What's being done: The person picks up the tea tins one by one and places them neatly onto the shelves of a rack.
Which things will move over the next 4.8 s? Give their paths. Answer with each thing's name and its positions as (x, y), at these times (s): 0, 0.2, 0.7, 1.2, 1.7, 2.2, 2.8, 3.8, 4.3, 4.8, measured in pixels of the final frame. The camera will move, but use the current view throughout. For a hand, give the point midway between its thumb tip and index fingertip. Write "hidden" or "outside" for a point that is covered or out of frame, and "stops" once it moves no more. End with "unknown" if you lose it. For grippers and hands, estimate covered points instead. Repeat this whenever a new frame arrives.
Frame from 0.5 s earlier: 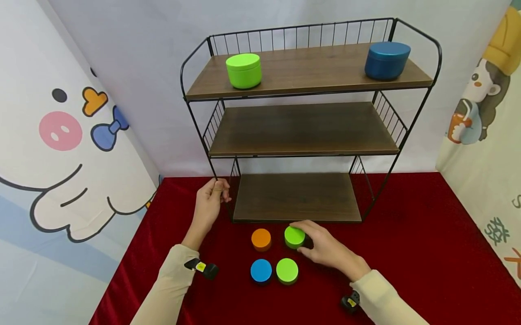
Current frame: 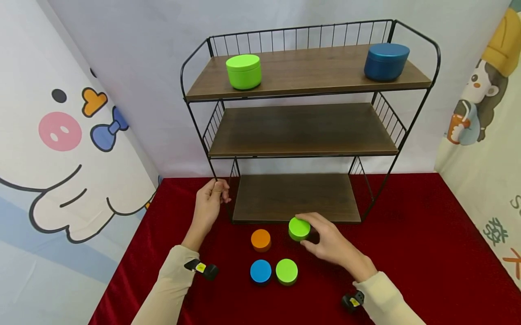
small round lime green tea tin: (299, 229) (301, 225) (300, 213) (309, 198) (320, 184) (336, 167) (354, 145) (360, 135) stops
right hand: (293, 225) (294, 222) (294, 212) (304, 197) (313, 185) (329, 171) (346, 149) (353, 138) stops

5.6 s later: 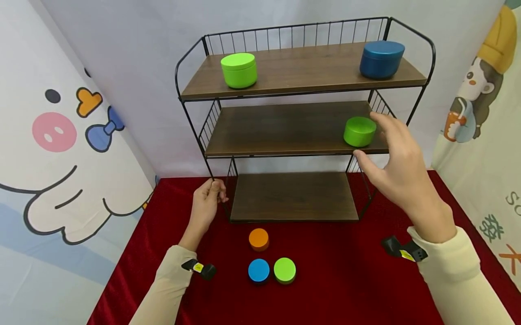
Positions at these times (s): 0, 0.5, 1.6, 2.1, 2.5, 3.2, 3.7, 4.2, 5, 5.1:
right hand: (353, 136) (335, 172) (293, 241) (284, 264) (282, 266) (275, 267) stops

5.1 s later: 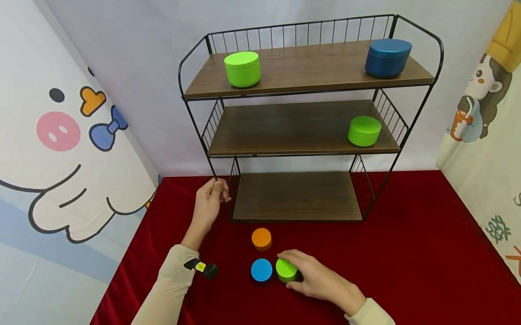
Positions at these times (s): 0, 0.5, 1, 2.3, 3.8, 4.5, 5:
small round lime green tea tin: (287, 270) (291, 262) (293, 252) (286, 224) (270, 189) (253, 173) (247, 158)
right hand: (278, 264) (280, 257) (282, 247) (276, 221) (261, 189) (246, 175) (240, 160)

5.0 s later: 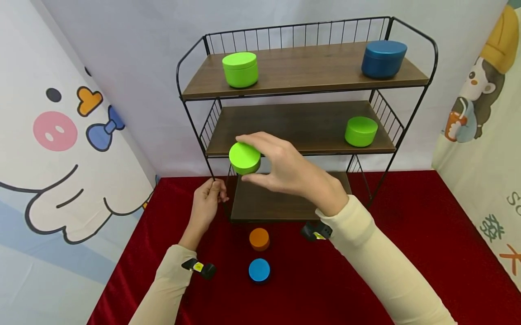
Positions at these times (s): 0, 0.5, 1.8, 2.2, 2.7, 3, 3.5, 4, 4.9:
small round lime green tea tin: (245, 158) (247, 144) (243, 134) stops
right hand: (238, 160) (240, 146) (236, 135) (237, 136) (243, 138) (251, 143) (268, 162) (273, 189) (275, 222)

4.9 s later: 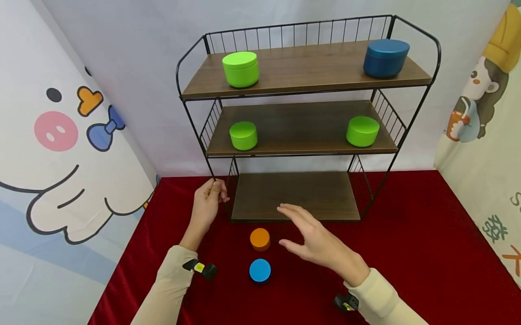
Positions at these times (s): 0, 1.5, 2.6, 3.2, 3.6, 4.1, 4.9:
small round orange tea tin: (260, 239) (260, 239) (260, 239) (259, 240) (258, 240) (262, 238) (284, 231)
right hand: (275, 222) (262, 233) (256, 236) (254, 237) (253, 236) (256, 235) (275, 227)

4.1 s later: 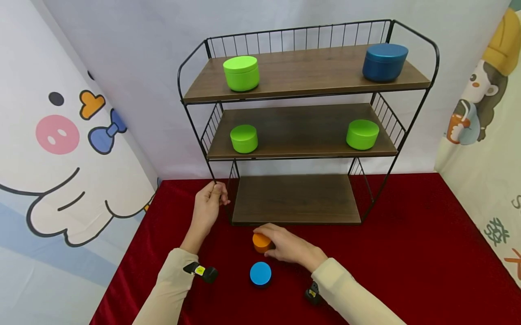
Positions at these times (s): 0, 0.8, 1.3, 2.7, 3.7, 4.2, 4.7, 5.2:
small round orange tea tin: (262, 241) (284, 234) (302, 229) (334, 212) (337, 209) stops
right hand: (256, 238) (275, 230) (293, 225) (323, 209) (326, 205) stops

